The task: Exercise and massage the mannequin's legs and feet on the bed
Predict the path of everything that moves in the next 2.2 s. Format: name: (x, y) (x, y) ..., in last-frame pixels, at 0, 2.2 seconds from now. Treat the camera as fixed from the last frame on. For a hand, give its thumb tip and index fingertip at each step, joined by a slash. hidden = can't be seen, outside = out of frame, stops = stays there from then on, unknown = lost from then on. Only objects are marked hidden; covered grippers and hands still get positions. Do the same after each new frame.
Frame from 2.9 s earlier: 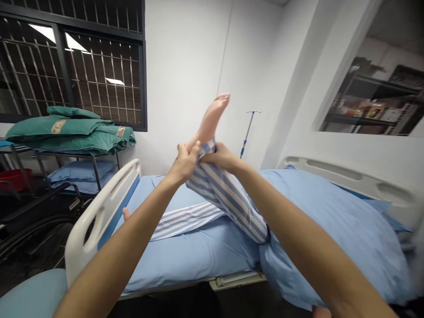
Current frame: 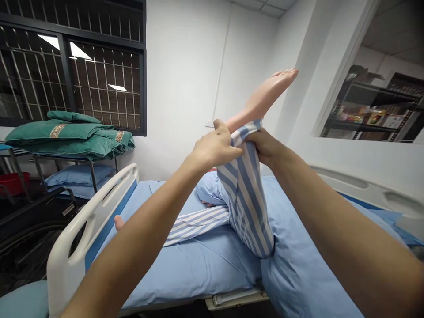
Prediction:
mannequin leg in striped pajamas: (244, 163) (188, 200)
left hand: (239, 151)/(224, 124) (159, 185)/(159, 171)

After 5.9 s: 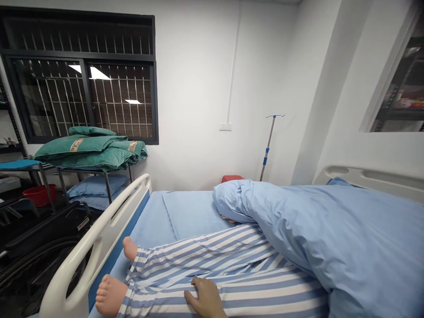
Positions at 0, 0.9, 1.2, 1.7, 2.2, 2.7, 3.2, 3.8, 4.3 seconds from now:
mannequin leg in striped pajamas: (205, 250) (205, 250) (205, 250) (205, 250) (205, 250) (205, 250) (202, 242) (206, 221) (212, 214)
left hand: (123, 288)/(121, 288) (126, 280)/(120, 287) (121, 285)/(116, 292) (113, 293)/(109, 300) (106, 289)/(89, 294) (170, 261)/(170, 243) (158, 243)/(161, 237) (170, 243)/(170, 229) (189, 245)/(185, 237)
right hand: (189, 291)/(192, 287) (189, 292)/(191, 288) (193, 285)/(192, 282) (195, 271)/(197, 274) (200, 277)/(203, 278) (203, 282)/(205, 283) (199, 275)/(200, 276) (205, 233)/(203, 232) (213, 227)/(211, 224)

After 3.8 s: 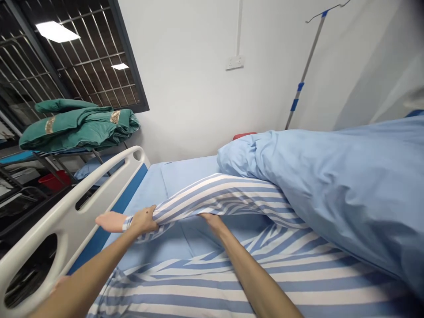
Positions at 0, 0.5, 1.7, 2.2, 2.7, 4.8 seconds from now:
mannequin leg in striped pajamas: (202, 194) (212, 184) (204, 188) (215, 182) (208, 186) (208, 181)
left hand: (154, 225)/(157, 208) (182, 224)/(177, 215) (161, 219)/(162, 204) (186, 223)/(181, 216) (165, 222)/(166, 208) (170, 217)/(171, 203)
right hand: (198, 212)/(197, 209) (208, 203)/(206, 200) (203, 204)/(202, 204) (214, 199)/(211, 191) (207, 204)/(204, 203) (212, 199)/(211, 189)

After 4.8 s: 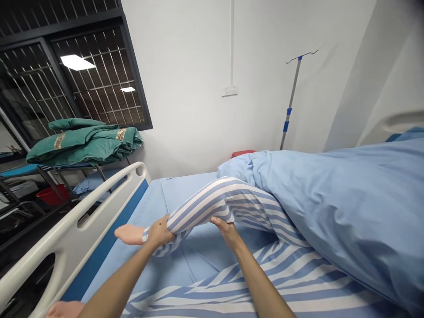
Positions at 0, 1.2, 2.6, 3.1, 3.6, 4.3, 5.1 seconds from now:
mannequin leg in striped pajamas: (222, 299) (222, 299) (222, 299) (222, 299) (222, 299) (207, 315) (235, 262)
mannequin leg in striped pajamas: (209, 200) (192, 223) (178, 275) stops
left hand: (170, 236)/(172, 221) (144, 236)/(151, 223) outside/(137, 307) outside/(153, 312) outside/(138, 313) outside outside/(183, 295)
right hand: (212, 217)/(211, 207) (195, 243)/(194, 244) outside outside outside outside outside

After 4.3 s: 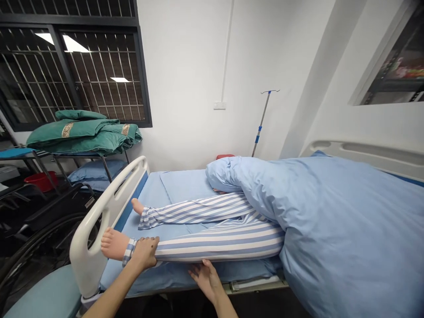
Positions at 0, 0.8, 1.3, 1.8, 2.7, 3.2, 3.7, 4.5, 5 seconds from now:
mannequin leg in striped pajamas: (199, 246) (217, 218) (218, 219) (203, 234) (209, 221) (216, 221) (212, 222) (197, 239) (208, 223)
left hand: (153, 256)/(158, 242) (193, 240)/(190, 227) (190, 245)/(189, 230) (161, 247)/(168, 227) (172, 240)/(174, 222) (187, 246)/(186, 234) unknown
right hand: (204, 259)/(202, 259) (231, 227)/(228, 223) (230, 231)/(231, 231) (215, 246)/(215, 246) (230, 235)/(229, 235) (228, 234)/(227, 230) (228, 238)/(228, 235) (212, 250)/(211, 249) (230, 236)/(230, 236)

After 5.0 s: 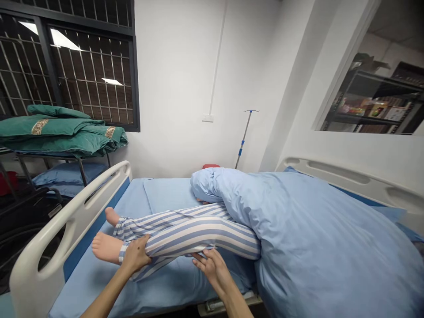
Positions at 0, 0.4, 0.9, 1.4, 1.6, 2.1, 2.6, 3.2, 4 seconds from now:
mannequin leg in striped pajamas: (187, 236) (195, 234) (191, 240) (175, 247) (175, 247) (174, 253) (173, 252) (176, 257) (178, 263)
left hand: (147, 256)/(151, 238) (161, 262)/(161, 249) (151, 263)/(154, 249) (124, 257)/(134, 240) (122, 256)/(133, 239) (121, 260)/(131, 245) (123, 257)/(134, 245) (122, 263)/(134, 251) (125, 269)/(131, 253)
right hand: (205, 250)/(205, 250) (206, 248)/(203, 242) (203, 253)/(203, 251) (190, 261)/(189, 262) (186, 260)/(186, 262) (180, 257)/(178, 258) (179, 254)/(174, 258) (176, 258)/(174, 265) (177, 288)/(179, 290)

